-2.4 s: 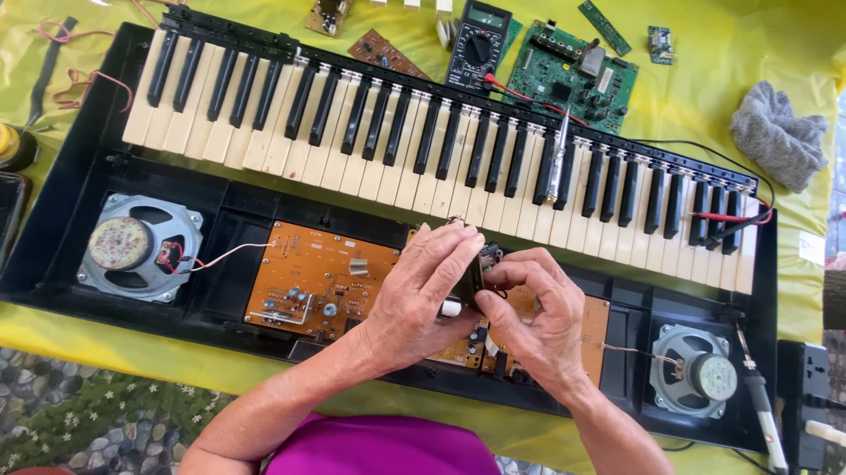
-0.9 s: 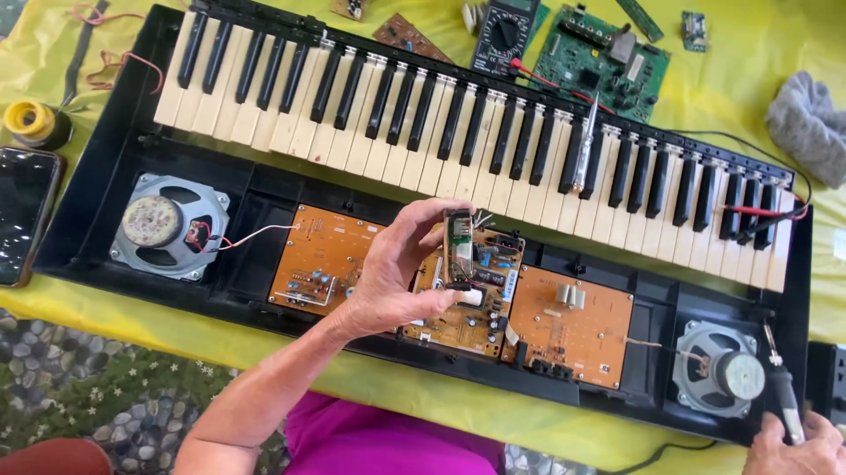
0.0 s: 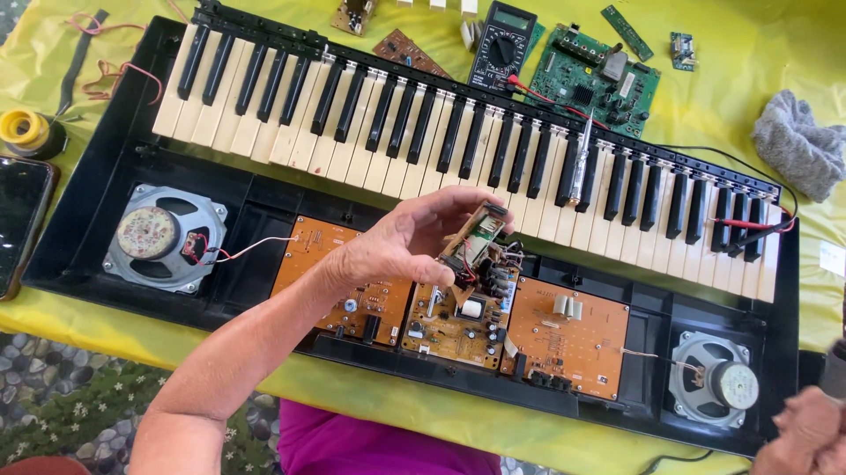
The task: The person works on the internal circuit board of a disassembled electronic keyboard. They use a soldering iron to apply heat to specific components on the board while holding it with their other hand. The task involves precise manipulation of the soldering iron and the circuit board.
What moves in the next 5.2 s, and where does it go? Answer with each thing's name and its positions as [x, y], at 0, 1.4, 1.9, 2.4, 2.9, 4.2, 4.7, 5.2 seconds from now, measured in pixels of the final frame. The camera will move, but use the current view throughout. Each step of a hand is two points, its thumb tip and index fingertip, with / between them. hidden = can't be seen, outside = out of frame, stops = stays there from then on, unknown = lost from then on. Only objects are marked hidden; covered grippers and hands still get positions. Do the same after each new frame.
small green and brown circuit board: [475, 241] [491, 260] [475, 264] [476, 272] [472, 275] [476, 264] [475, 254] [465, 250]
white and gray soldering iron: hidden [767, 277] [674, 312] [658, 340] [612, 316] [639, 360] [597, 384] [576, 385]
left hand: [450, 280]/[500, 204] [475, 305]/[513, 228] [486, 308]/[512, 228] [486, 301]/[507, 238] [480, 304]/[499, 241] [490, 296]/[489, 229] [487, 281]/[486, 222] [477, 267]/[471, 233]

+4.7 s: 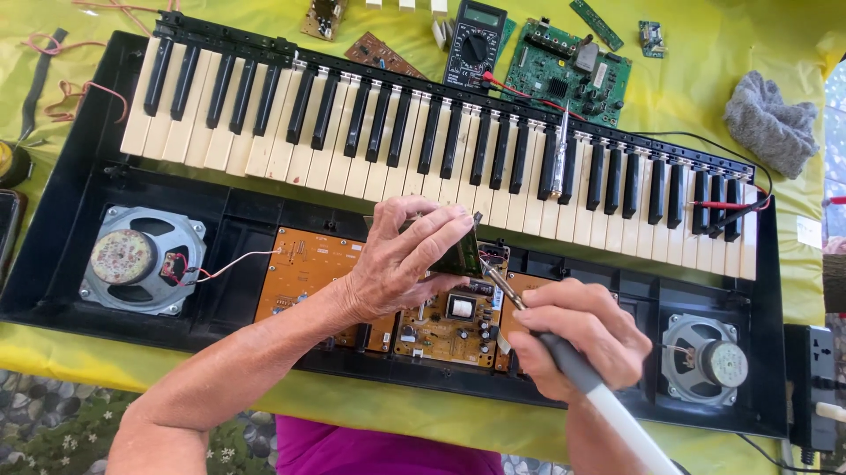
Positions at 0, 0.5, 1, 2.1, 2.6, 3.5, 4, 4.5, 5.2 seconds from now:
white and gray soldering iron: [583, 376] [565, 380] [539, 369] [520, 364] [518, 360] [518, 353] stops
left hand: [471, 280]/[466, 220] [461, 267]/[452, 233] [459, 253]/[450, 225] [464, 263]/[462, 207] [463, 265]/[463, 209] [461, 283]/[453, 210] [458, 283]/[453, 212] [452, 275]/[457, 212] [451, 277]/[458, 215]
right hand: [518, 336]/[528, 313] [510, 337]/[509, 319] [480, 333]/[497, 298] [478, 324]/[488, 303] [478, 318]/[487, 301] [482, 309]/[486, 300] [479, 307]/[484, 301] stops

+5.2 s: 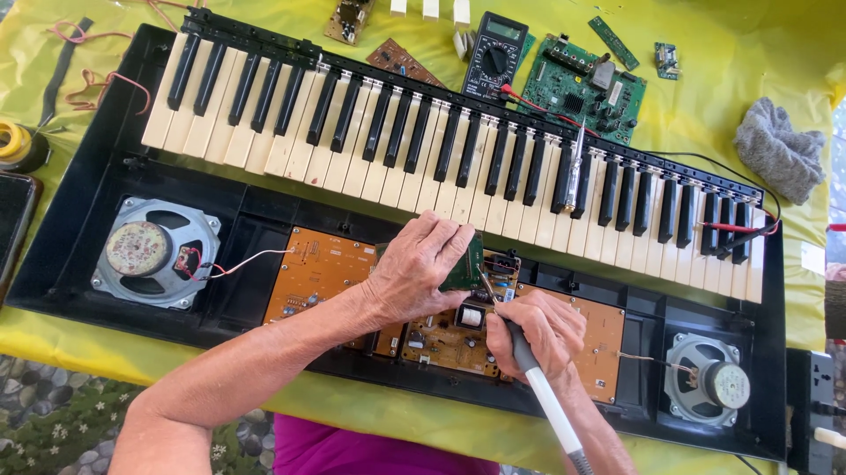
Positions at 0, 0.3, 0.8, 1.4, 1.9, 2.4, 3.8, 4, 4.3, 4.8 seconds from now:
white and gray soldering iron: [527, 362] [527, 362] [528, 362] [527, 362] [562, 347] stops
right hand: [490, 316]/[496, 311] [491, 315]/[497, 313] [490, 315]/[499, 312] [492, 313]/[499, 313] [522, 300]/[523, 308] [523, 295]/[525, 307] stops

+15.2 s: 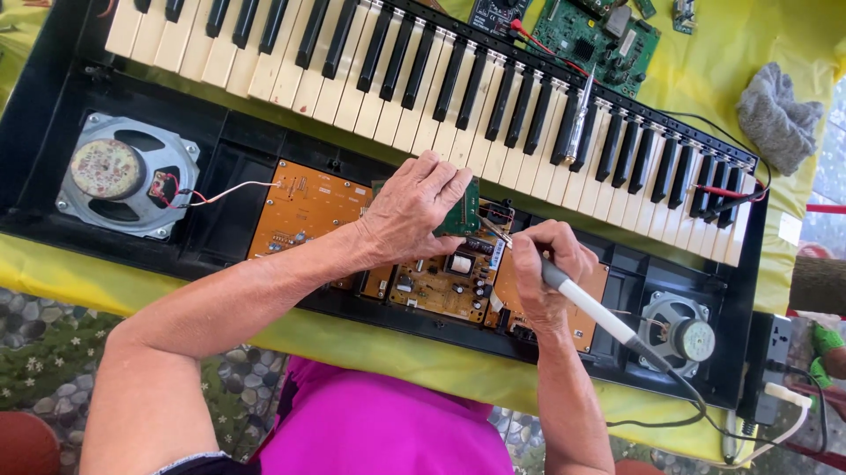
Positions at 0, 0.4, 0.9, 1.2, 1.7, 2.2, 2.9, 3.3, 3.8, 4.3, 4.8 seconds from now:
small green and brown circuit board: [456, 208] [456, 208] [454, 210] [452, 211] [456, 215] [457, 214] [454, 213] [459, 215] [460, 191] [464, 210] [482, 204]
white and gray soldering iron: [559, 281] [561, 283] [557, 283] [555, 280] [553, 281] [558, 283] [555, 282] [557, 285] [651, 275] [727, 264] [723, 261]
left hand: [456, 237]/[470, 172] [456, 239]/[471, 172] [455, 239]/[468, 172] [457, 236]/[468, 176] [454, 239]/[461, 179] [456, 241]/[463, 179] [453, 239]/[472, 176] [455, 239]/[477, 176] [471, 221]/[476, 147] [471, 176]/[510, 202] [490, 159]/[530, 188]
right hand: [519, 232]/[523, 247] [518, 232]/[522, 247] [517, 237]/[521, 255] [515, 235]/[521, 251] [517, 239]/[520, 255] [517, 242]/[522, 261] [516, 234]/[519, 248] [517, 239]/[523, 258] [627, 235]/[605, 226] [663, 244]/[685, 222] [671, 230]/[667, 208]

